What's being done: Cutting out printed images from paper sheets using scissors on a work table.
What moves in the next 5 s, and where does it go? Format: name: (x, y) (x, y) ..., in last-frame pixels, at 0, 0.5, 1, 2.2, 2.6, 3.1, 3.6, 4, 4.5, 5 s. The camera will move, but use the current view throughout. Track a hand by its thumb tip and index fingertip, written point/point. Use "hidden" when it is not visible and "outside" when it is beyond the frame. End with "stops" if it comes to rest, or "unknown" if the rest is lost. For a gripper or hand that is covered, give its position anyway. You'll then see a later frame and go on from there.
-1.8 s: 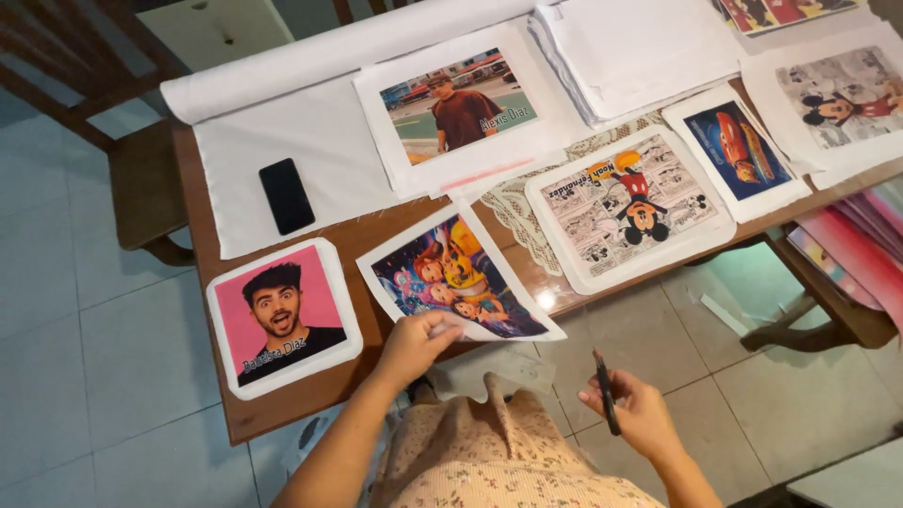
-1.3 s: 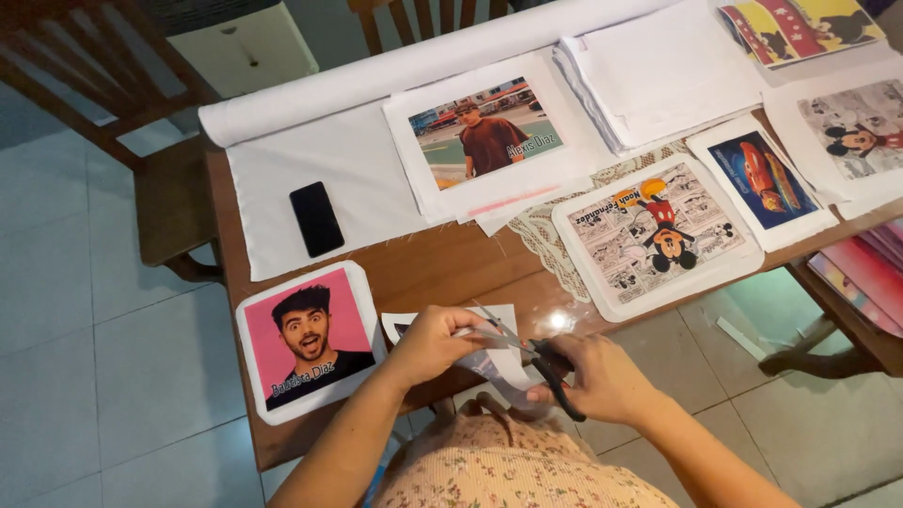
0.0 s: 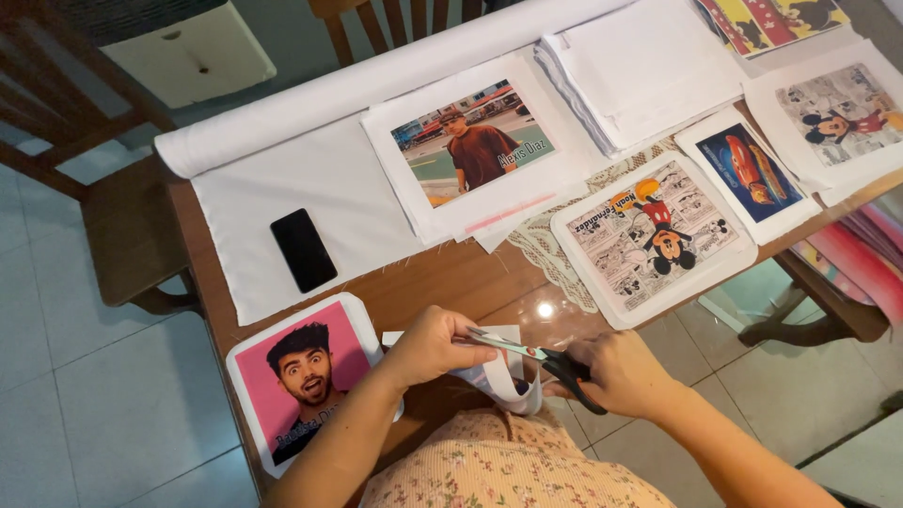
cartoon girls print sheet: (494, 374) (498, 371) (500, 376) (525, 363) (536, 350) (491, 378) (470, 417) (477, 411) (464, 410) (471, 394)
black-handled scissors: (543, 358) (549, 362) (552, 363) (604, 324) (709, 331) (564, 375) (548, 374) (555, 374) (562, 371) (562, 369)
left hand: (496, 357)/(499, 353) (495, 354)/(492, 352) (504, 362)/(496, 362) (466, 380)/(464, 358) (439, 331)/(437, 329) (508, 357)/(512, 362) (524, 388)/(539, 374) (523, 379)/(530, 373) (508, 381)/(502, 382) (499, 360)/(504, 359)
right hand: (547, 392)/(591, 373) (553, 397)/(596, 381) (556, 398)/(600, 379) (577, 362)/(592, 355) (660, 347)/(665, 352) (550, 429)/(563, 385) (537, 428)/(579, 396) (549, 417)/(593, 395) (565, 409)/(606, 394) (563, 410)/(608, 394)

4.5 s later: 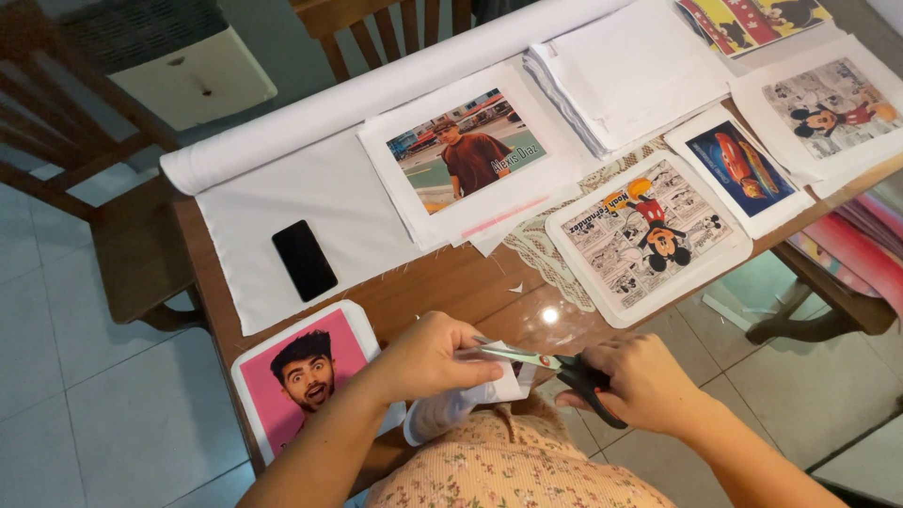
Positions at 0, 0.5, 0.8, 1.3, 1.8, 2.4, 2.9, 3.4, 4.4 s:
cartoon girls print sheet: (459, 402) (464, 386) (462, 393) (468, 398) (472, 406) (495, 391) (518, 356) (483, 386) (482, 399)
black-handled scissors: (556, 364) (556, 362) (554, 364) (557, 369) (551, 371) (561, 352) (644, 328) (553, 364) (563, 371)
left hand: (500, 373)/(495, 374) (491, 352)/(496, 352) (498, 363)/(504, 357) (505, 370)/(497, 369) (507, 379)/(499, 378) (506, 401)/(509, 370) (451, 327)/(461, 322) (504, 355)/(516, 346) (511, 372)/(515, 366)
right hand: (559, 400)/(600, 385) (557, 401)/(602, 385) (558, 405)/(601, 386) (564, 404)/(607, 387) (559, 405)/(605, 385) (545, 388)/(555, 380) (607, 358)/(614, 346) (546, 418)/(581, 389) (569, 413)/(611, 394)

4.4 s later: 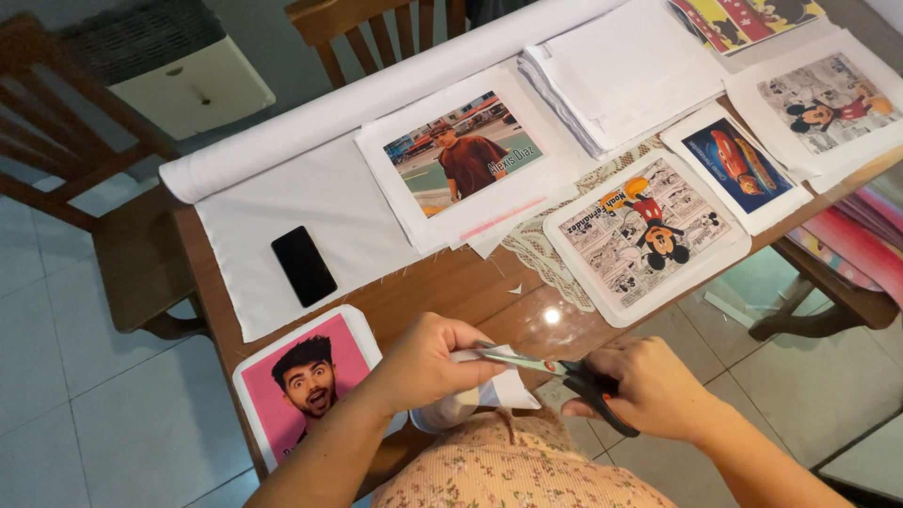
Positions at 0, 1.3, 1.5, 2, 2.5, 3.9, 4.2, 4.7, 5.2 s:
cartoon girls print sheet: (477, 398) (493, 404) (497, 403) (498, 395) (489, 387) (552, 292) (515, 312) (511, 322) (511, 322)
black-handled scissors: (559, 370) (563, 372) (558, 374) (561, 361) (553, 337) (686, 329) (592, 371) (509, 343) (494, 344)
thin white fabric strand: hidden hidden hidden hidden hidden (406, 319) (430, 389) (400, 362) (436, 372)
left hand: (506, 370)/(510, 365) (509, 379)/(501, 378) (517, 384)/(501, 385) (511, 376)/(511, 378) (496, 342)/(509, 353) (327, 293)/(355, 292) (398, 370)/(408, 381) (421, 394)/(408, 365) (460, 389)/(451, 390)
right hand: (565, 411)/(607, 392) (574, 412)/(620, 391) (567, 417)/(615, 391) (563, 412)/(608, 391) (535, 383)/(541, 377) (662, 331)/(666, 309) (588, 375)/(596, 362) (523, 355)/(520, 331) (519, 359)/(514, 330)

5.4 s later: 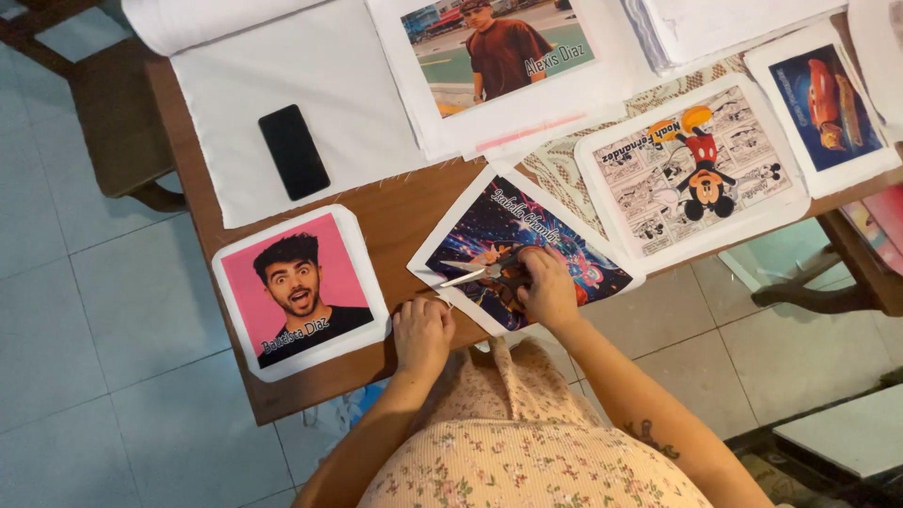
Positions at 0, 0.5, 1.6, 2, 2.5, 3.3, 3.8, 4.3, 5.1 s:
cartoon girls print sheet: (518, 254) (518, 254) (518, 254) (518, 254) (513, 258) (520, 277) (558, 369) (565, 384) (549, 393)
black-handled scissors: (497, 271) (497, 269) (483, 325) (487, 330) (559, 254) (581, 285) (647, 314) (626, 325) (627, 334)
thin white fabric strand: (437, 296) (437, 305) (445, 305) (416, 349) hidden hidden hidden hidden hidden
left hand: (445, 315)/(440, 319) (431, 318)/(427, 320) (449, 317)/(441, 318) (415, 374)/(412, 373) (389, 397)/(383, 412) (482, 230)/(478, 222) (570, 304)/(566, 307) (579, 324)/(577, 322) (573, 341)/(560, 334)
right hand: (522, 292)/(521, 262) (521, 291)/(521, 260) (478, 352)/(502, 357) (493, 359)/(511, 361) (547, 272)/(569, 284) (560, 302)/(575, 283) (631, 386)/(671, 350) (612, 394)/(656, 362) (627, 388)/(683, 375)

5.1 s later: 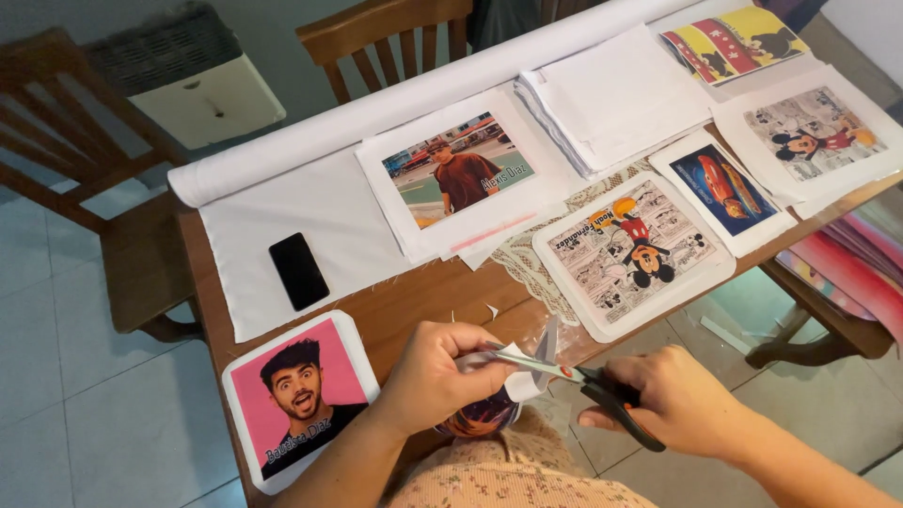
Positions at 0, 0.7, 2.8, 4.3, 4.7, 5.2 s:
cartoon girls print sheet: (491, 402) (495, 416) outside (621, 178) (602, 221) (618, 239)
black-handled scissors: (576, 375) (579, 386) (429, 442) (720, 165) (687, 225) (678, 250)
left hand: (518, 373)/(508, 370) (528, 391)/(523, 386) outside (562, 152)/(561, 156) (574, 274)/(571, 280) (584, 297)/(577, 303)
right hand: (583, 422)/(629, 404) (587, 440)/(635, 409) (428, 466)/(420, 443) (725, 172)/(732, 168) (709, 239)/(705, 222) (701, 260)/(695, 243)

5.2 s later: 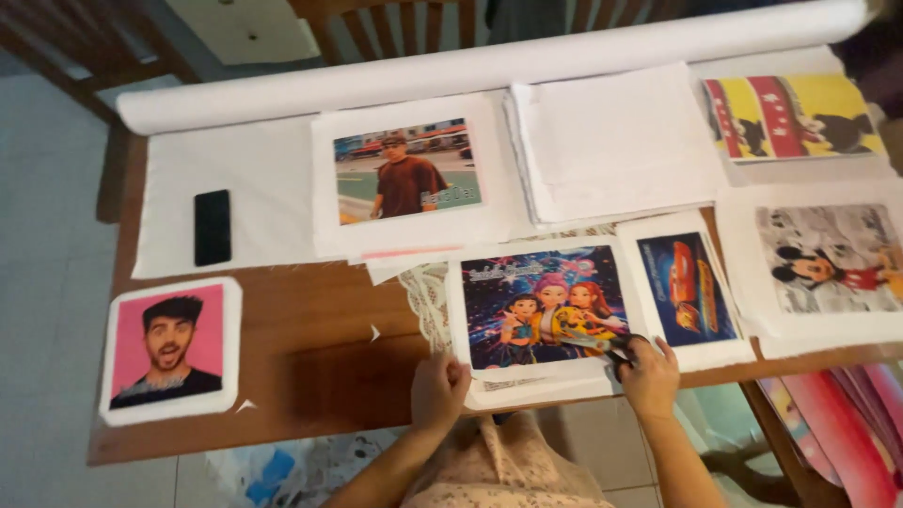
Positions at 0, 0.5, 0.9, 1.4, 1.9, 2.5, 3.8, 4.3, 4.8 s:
black-handled scissors: (610, 346) (593, 373) (537, 363) (506, 392) (464, 409) (457, 419) (524, 239) (520, 192) (482, 136)
print sheet of man in brown shirt: (406, 169) (406, 169) (406, 169) (406, 169) (401, 170) (369, 216) (341, 314) stops
left hand: (463, 366)/(455, 370) (312, 368)/(274, 359) outside (324, 265)/(316, 258) (331, 243)/(322, 238) (317, 301)/(321, 304) (293, 416)/(292, 406) unknown
right hand: (629, 366)/(629, 346) (601, 381)/(603, 354) (552, 382)/(556, 346) (518, 414)/(526, 385) (462, 430)/(485, 407) (445, 445)/(472, 418) (504, 265)/(509, 274) (518, 218)/(533, 213) (467, 162)/(470, 157)

